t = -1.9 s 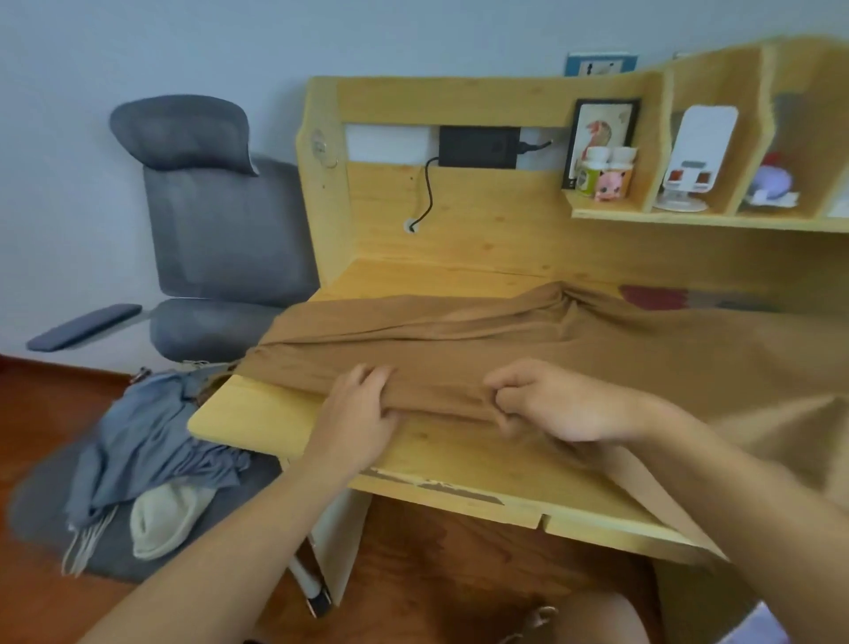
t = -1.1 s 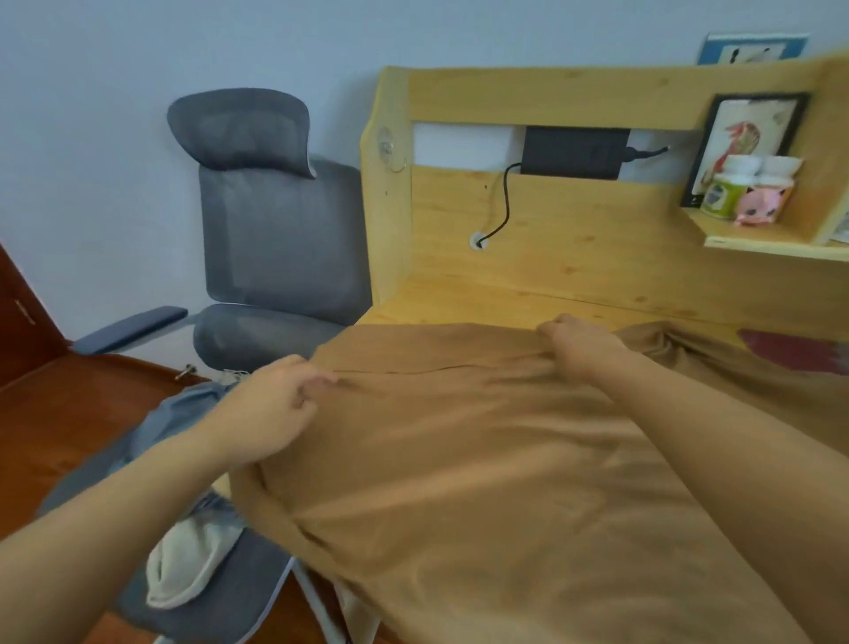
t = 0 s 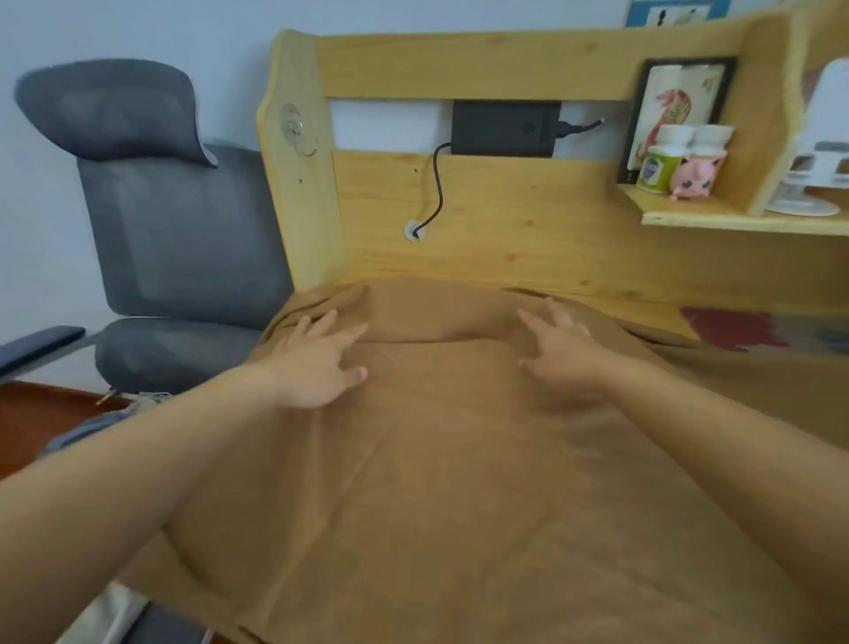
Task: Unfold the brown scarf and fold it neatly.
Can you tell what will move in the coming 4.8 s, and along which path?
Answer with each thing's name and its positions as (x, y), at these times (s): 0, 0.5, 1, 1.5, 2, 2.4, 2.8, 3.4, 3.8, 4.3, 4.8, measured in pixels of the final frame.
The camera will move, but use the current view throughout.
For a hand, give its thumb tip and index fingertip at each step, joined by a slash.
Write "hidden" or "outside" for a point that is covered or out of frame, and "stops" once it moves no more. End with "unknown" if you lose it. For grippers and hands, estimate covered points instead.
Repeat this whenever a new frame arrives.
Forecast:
brown fringed scarf: (504, 458) (589, 501) (683, 598) (627, 522) (579, 459) (587, 444) (589, 477) (578, 499) (539, 447) (564, 462) (717, 499)
left hand: (366, 365)/(360, 322) (86, 499)/(90, 539) (298, 532)/(287, 484) (404, 528)/(386, 465) (436, 390)/(418, 364) (492, 388)/(476, 352) (465, 407)/(450, 371) (363, 431)/(352, 399) outside outside outside/(581, 616)
right hand: (515, 360)/(519, 311) outside/(429, 586) (775, 601)/(712, 580) (699, 500)/(703, 459) (597, 346)/(610, 335) (623, 331)/(630, 321) (631, 388)/(642, 365) (628, 504)/(616, 436) (485, 537)/(486, 462) (524, 564)/(518, 471) (633, 540)/(623, 502)

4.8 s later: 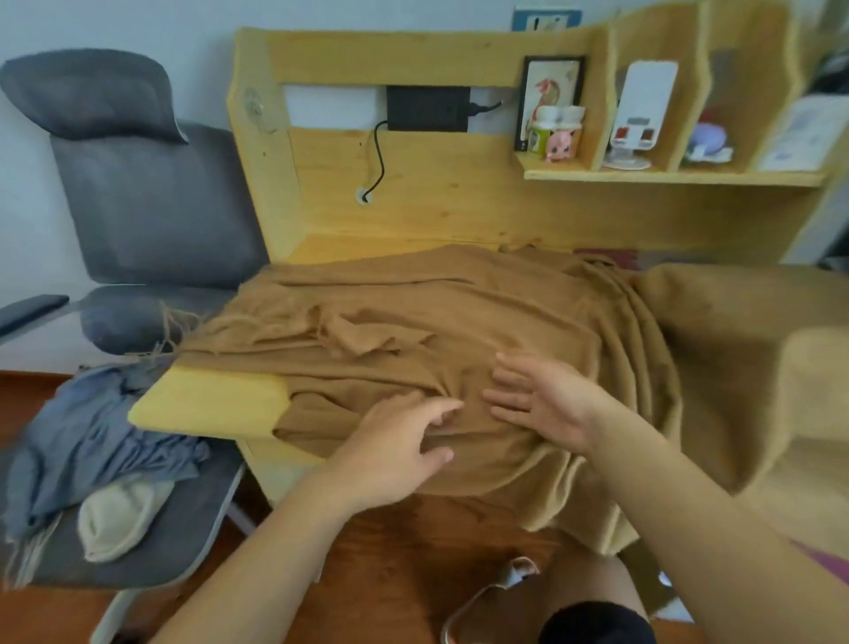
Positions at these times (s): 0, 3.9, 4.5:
brown fringed scarf: (544, 332) (592, 325) (573, 351)
left hand: (455, 442)/(467, 400) (242, 273)/(243, 273) (379, 393)/(379, 363)
right hand: (494, 355)/(501, 351) outside (488, 457)/(511, 467)

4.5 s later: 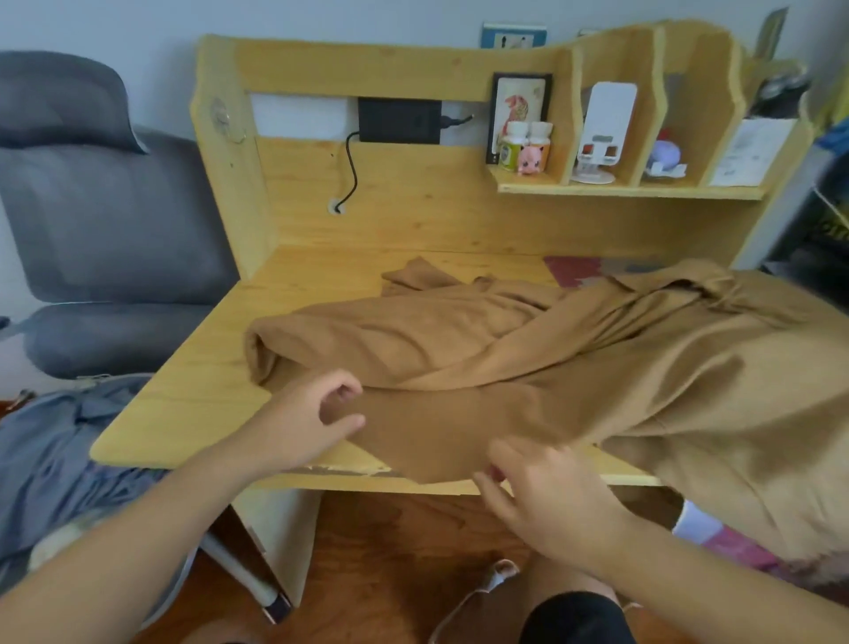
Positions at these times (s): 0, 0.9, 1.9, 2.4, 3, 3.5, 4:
brown fringed scarf: (557, 365) (543, 363) (546, 312) (473, 285) (447, 327) (412, 367) (434, 348)
left hand: (365, 413)/(365, 383) (357, 394)/(344, 389) (517, 341)/(509, 358) (387, 317)/(393, 322) (349, 361)/(350, 353) (365, 401)/(363, 398) (349, 395)/(350, 389)
right hand: (480, 474)/(503, 482) (664, 434)/(671, 457) outside (699, 159)/(689, 169) (667, 423)/(665, 428) (468, 325)/(474, 305) (591, 188)/(587, 182)

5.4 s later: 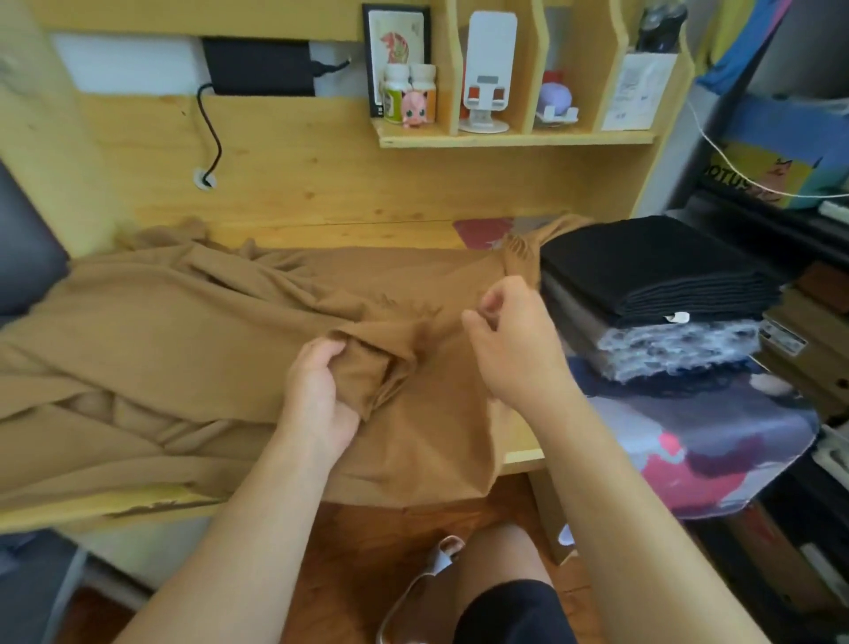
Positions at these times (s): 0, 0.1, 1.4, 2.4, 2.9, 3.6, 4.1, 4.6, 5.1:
brown fringed scarf: (285, 345) (271, 345) (207, 366) (255, 373) (255, 374) (257, 378) (259, 380) (255, 380) (196, 322)
left hand: (343, 341)/(357, 333) (356, 348)/(354, 328) (309, 307)/(314, 302) (394, 392)/(408, 383) (381, 395)/(382, 385) (426, 391)/(424, 365) (422, 391)/(421, 364) (391, 410)/(432, 355) (428, 267)/(444, 237)
right hand: (464, 308)/(476, 306) (415, 354)/(401, 311) (416, 304)/(411, 318) (418, 395)/(415, 370) (517, 344)/(499, 336) (442, 390)/(445, 376) (433, 391)/(429, 372) (426, 398)/(419, 377) (555, 143)/(552, 130)

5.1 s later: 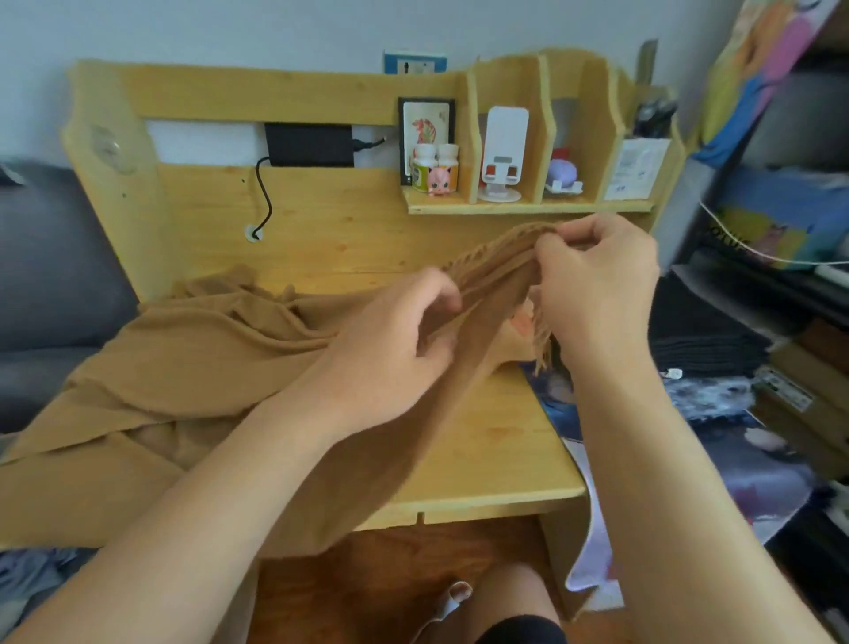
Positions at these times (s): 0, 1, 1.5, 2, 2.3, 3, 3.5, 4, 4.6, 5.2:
brown fringed scarf: (272, 372) (258, 367) (321, 406) (322, 410) (319, 407) (342, 408) (360, 410) (361, 409) (367, 412) (366, 416)
left hand: (450, 332)/(463, 310) (461, 335)/(458, 342) (516, 490)/(510, 462) (473, 515)/(482, 505) (473, 541)/(482, 516) (472, 499)/(485, 501) (484, 477)/(490, 476) (482, 476)/(485, 475) (481, 481)/(487, 481) (485, 474)/(484, 470)
right hand: (551, 240)/(548, 232) (561, 258)/(570, 274) (559, 439)/(564, 452) (519, 434)/(540, 439) (422, 397)/(416, 378) (538, 476)/(501, 479) (589, 465)/(579, 472) (559, 486)/(563, 487) (530, 520)/(560, 492) (578, 441)/(586, 450)

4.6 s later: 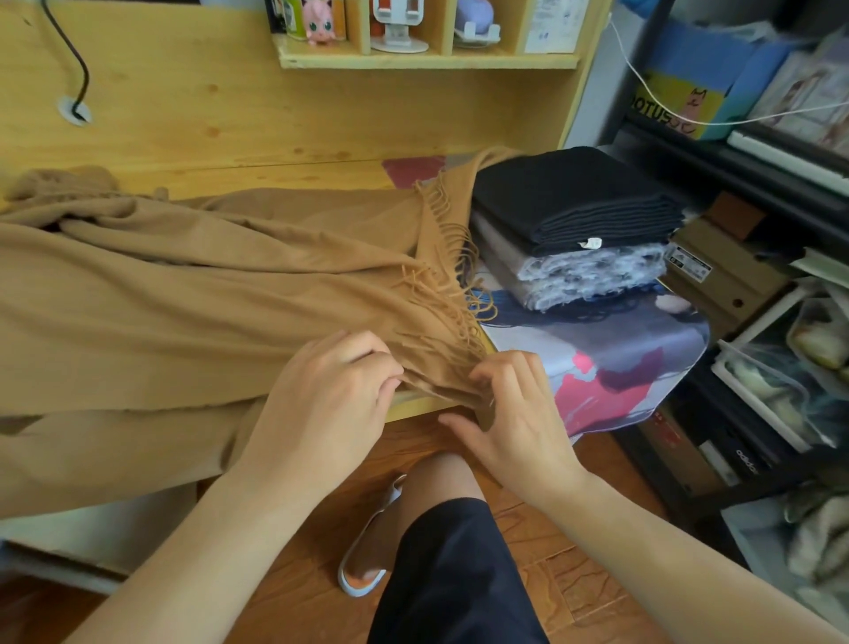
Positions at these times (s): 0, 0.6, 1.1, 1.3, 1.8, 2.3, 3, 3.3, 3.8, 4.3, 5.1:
brown fringed scarf: (239, 319) (230, 320) (139, 267) (117, 275) (118, 271) (156, 251) outside outside outside (23, 297) (86, 299)
left hand: (389, 379)/(395, 378) (391, 370)/(391, 367) (290, 265)/(292, 269) (266, 288)/(268, 301) (173, 300)/(199, 327) (144, 263)/(164, 269) (140, 202)/(132, 179) (64, 343)/(110, 323) (125, 170)/(100, 192) outside/(9, 360) (208, 373)/(217, 363)
right hand: (448, 412)/(478, 379) (493, 321)/(501, 330) (503, 94)/(510, 96) (472, 20)/(480, 28) (474, 34)/(479, 32) (496, 56)/(491, 32) (193, 200)/(159, 214) (192, 166)/(183, 185) (128, 145)/(122, 171) (232, 24)/(219, 34) outside

